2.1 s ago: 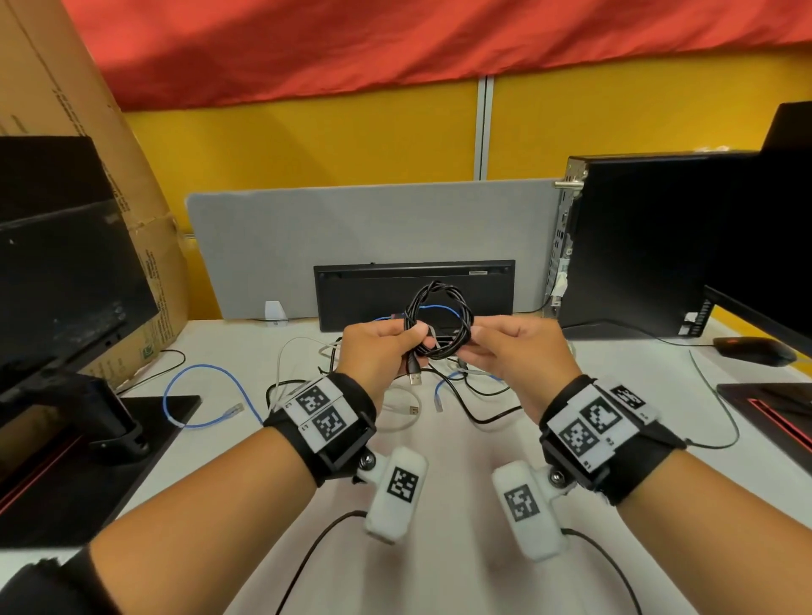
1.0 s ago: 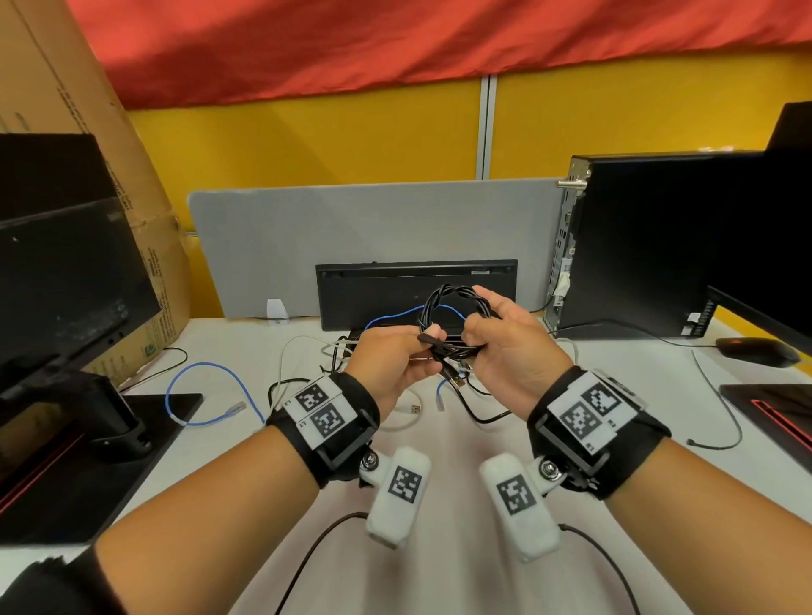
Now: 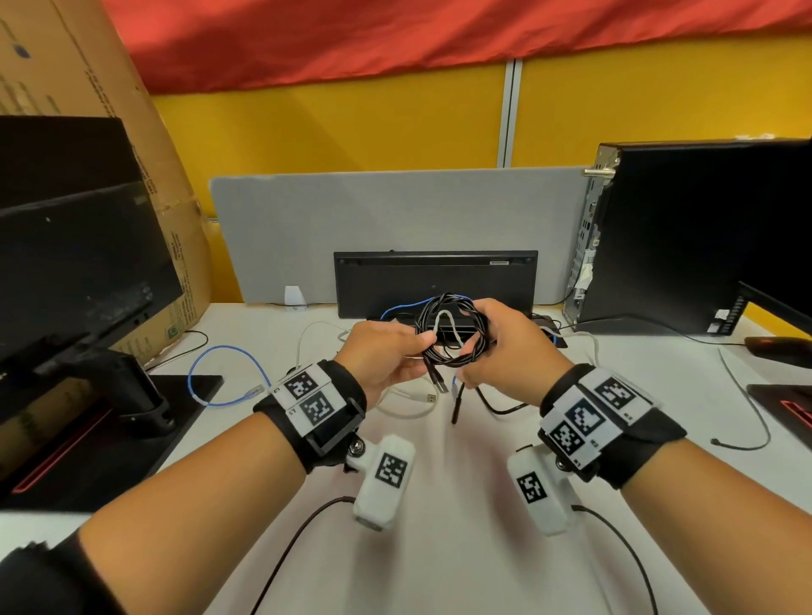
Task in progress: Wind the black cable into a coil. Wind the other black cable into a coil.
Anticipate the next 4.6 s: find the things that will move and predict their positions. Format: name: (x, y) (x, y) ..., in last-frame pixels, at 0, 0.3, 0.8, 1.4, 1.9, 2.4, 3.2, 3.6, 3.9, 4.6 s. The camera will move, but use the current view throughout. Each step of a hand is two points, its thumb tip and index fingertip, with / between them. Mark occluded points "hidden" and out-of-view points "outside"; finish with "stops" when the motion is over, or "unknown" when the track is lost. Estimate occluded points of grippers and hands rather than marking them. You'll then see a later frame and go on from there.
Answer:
black twisted cable: (452, 331) (414, 337) (334, 452) (328, 486) stops
thin black USB cable: hidden hidden (350, 442) (359, 447) (393, 401) (464, 302) (467, 245) (483, 236) (487, 232) (476, 241)
left hand: (432, 337)/(432, 341) (400, 343)/(397, 350) (320, 436)/(320, 428) (337, 436)/(340, 426) (386, 410)/(393, 408) (374, 324)/(380, 338) (471, 241)/(472, 256) (409, 251)/(408, 270) (376, 251)/(376, 268) (374, 235)/(369, 254)
right hand: (457, 378)/(455, 318) (427, 365)/(421, 335) (387, 427)/(380, 421) (377, 460)/(396, 447) (398, 401)/(392, 398) (560, 274)/(548, 285) (467, 242)/(472, 224) (558, 214)/(556, 229) (609, 201)/(600, 218) (597, 264)/(588, 273)

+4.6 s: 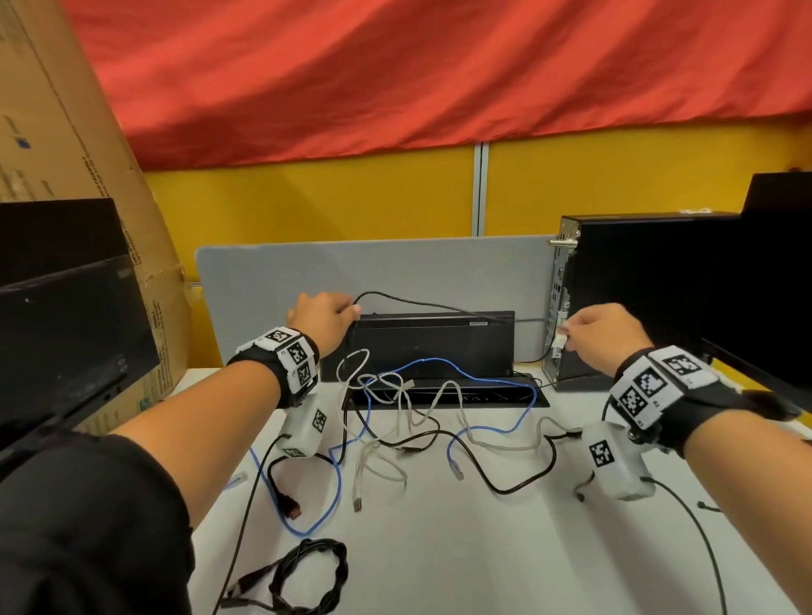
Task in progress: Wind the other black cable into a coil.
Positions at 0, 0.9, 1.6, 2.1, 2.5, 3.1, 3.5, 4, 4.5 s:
thin black USB cable: (454, 309) (453, 327) (458, 327) (457, 320) (466, 299) (446, 291) (463, 304) (466, 308) (489, 288)
left hand: (356, 305)/(352, 323) (425, 334)/(433, 332) (426, 319)/(437, 319) (454, 319)/(439, 328) (403, 326)/(396, 333) (352, 257)/(370, 280) (378, 262)/(389, 281) (466, 298)/(460, 322) (377, 287)/(378, 308)
right hand: (569, 330)/(561, 338) (475, 307)/(473, 323) (484, 318)/(475, 330) (454, 332)/(449, 324) (538, 277)/(527, 285) (517, 279)/(518, 315) (555, 320)/(555, 345) (466, 296)/(477, 319) (611, 276)/(621, 302)

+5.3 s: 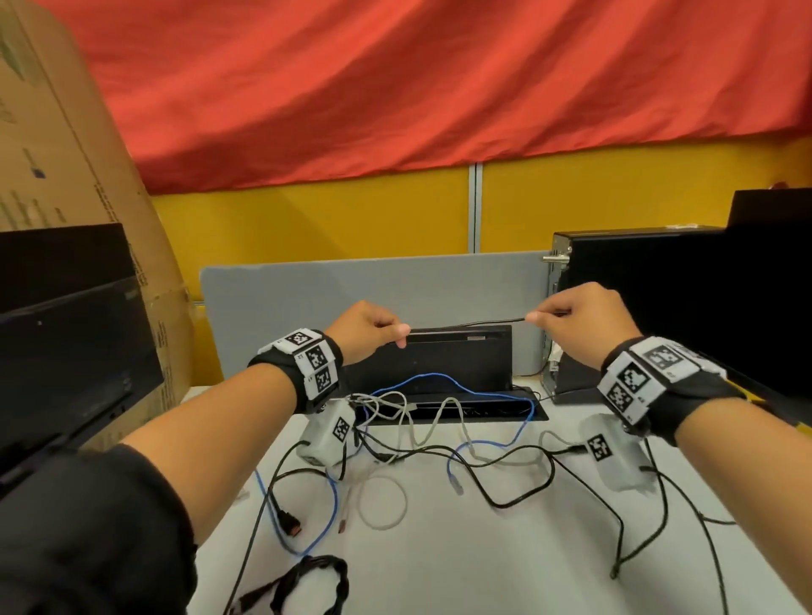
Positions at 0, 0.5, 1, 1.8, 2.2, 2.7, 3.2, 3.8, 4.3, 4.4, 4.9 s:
thin black USB cable: (467, 325) (488, 323) (444, 331) (487, 366) (494, 425) (435, 405) (447, 446) (428, 410) (443, 446) (450, 451) (428, 395)
left hand: (407, 324)/(404, 345) (368, 337)/(365, 356) (357, 302)/(373, 298) (435, 409)/(445, 382) (487, 450)/(523, 428) (440, 384)/(448, 371) (447, 436)/(469, 414) (426, 369)/(445, 363) (449, 420)/(477, 421) (457, 425)/(486, 428) (428, 359)/(462, 357)
right hand: (526, 312)/(528, 319) (608, 304)/(607, 316) (570, 395)/(568, 414) (540, 315)/(537, 353) (533, 353)/(529, 382) (447, 461)/(464, 498) (477, 395)/(499, 431) (451, 464)/(459, 500) (460, 396)/(488, 428) (466, 377)/(487, 413) (473, 431)/(487, 465)

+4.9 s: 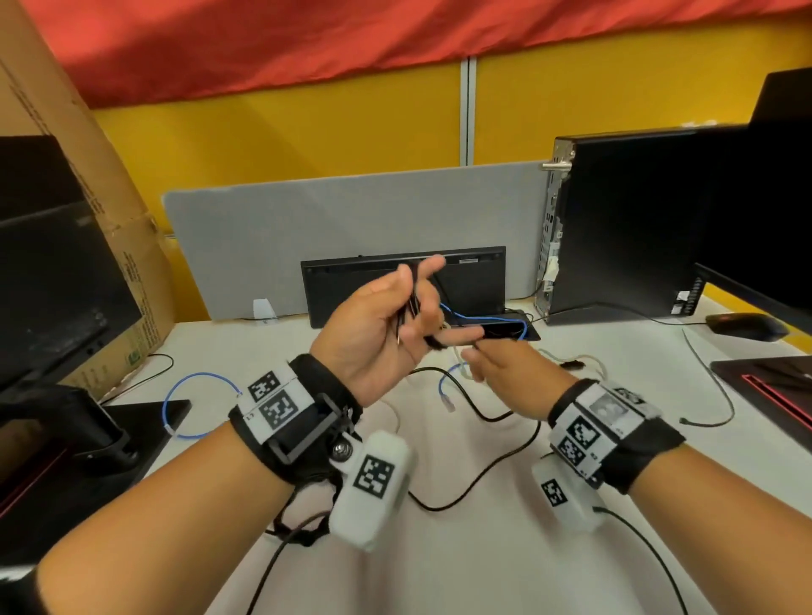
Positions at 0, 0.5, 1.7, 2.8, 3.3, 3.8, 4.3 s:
thin black USB cable: (416, 313) (414, 324) (388, 310) (461, 368) (462, 367) (441, 362) (440, 350)
left hand: (414, 272)/(452, 270) (420, 308)/(421, 277) (381, 259)/(400, 260) (458, 320)/(450, 365) (439, 332)/(449, 365) (425, 317)/(427, 350) (425, 303)/(432, 331)
right hand: (464, 349)/(478, 381) (436, 350)/(464, 387) (431, 358)/(443, 399) (471, 291)/(454, 278) (470, 332)/(425, 309) (441, 342)/(451, 326) (432, 327)/(469, 349)

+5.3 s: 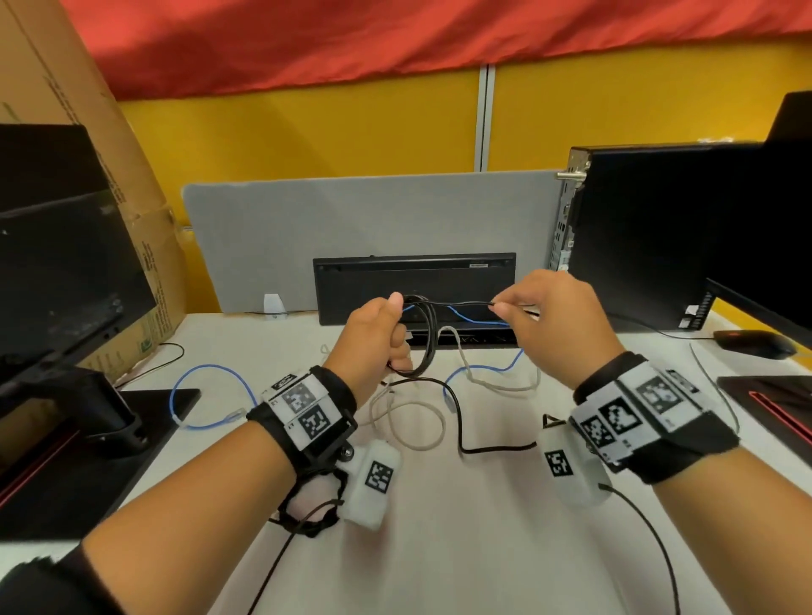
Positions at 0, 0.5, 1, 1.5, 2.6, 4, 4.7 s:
thin black USB cable: (419, 334) (445, 321) (453, 322) (421, 317) (449, 360) (450, 344) (433, 334)
left hand: (398, 297)/(390, 321) (415, 285)/(423, 311) (422, 288)/(435, 309) (393, 281)/(394, 306) (428, 332)/(455, 346) (420, 302)/(444, 323) (398, 299)/(425, 313)
right hand: (501, 299)/(496, 314) (465, 323)/(450, 320) (447, 314)/(441, 333) (485, 330)/(463, 328) (488, 326)/(471, 341) (468, 347)/(444, 318) (489, 321)/(484, 337)

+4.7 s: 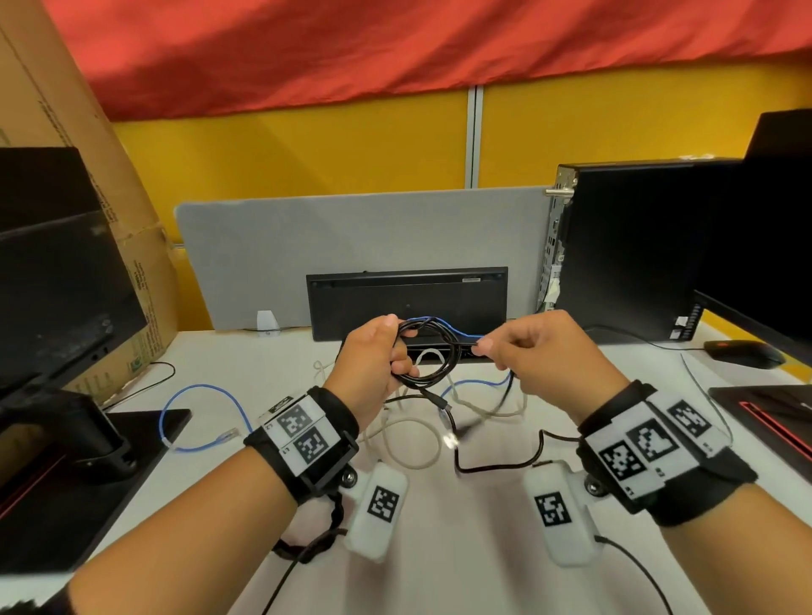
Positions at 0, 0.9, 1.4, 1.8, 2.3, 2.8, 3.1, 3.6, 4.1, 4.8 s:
thin black USB cable: (426, 353) (450, 341) (472, 353) (459, 354) (440, 349) (441, 356) (443, 349) (438, 350) (439, 357) (369, 417)
left hand: (391, 317)/(418, 331) (408, 318)/(437, 322) (449, 342)/(460, 349) (438, 338)/(446, 334) (430, 355)/(428, 340) (428, 345)/(436, 351) (429, 341)/(440, 346) (431, 357)/(442, 353) (423, 349)/(433, 350) (348, 394)/(349, 397)
right hand: (482, 338)/(477, 355) (457, 348)/(450, 329) (468, 360)/(459, 327) (469, 375)/(485, 348) (475, 356)/(473, 333) (476, 359)/(473, 359) (481, 356)/(478, 350) (459, 357)/(471, 331) (453, 373)/(446, 352) (404, 431)/(402, 414)

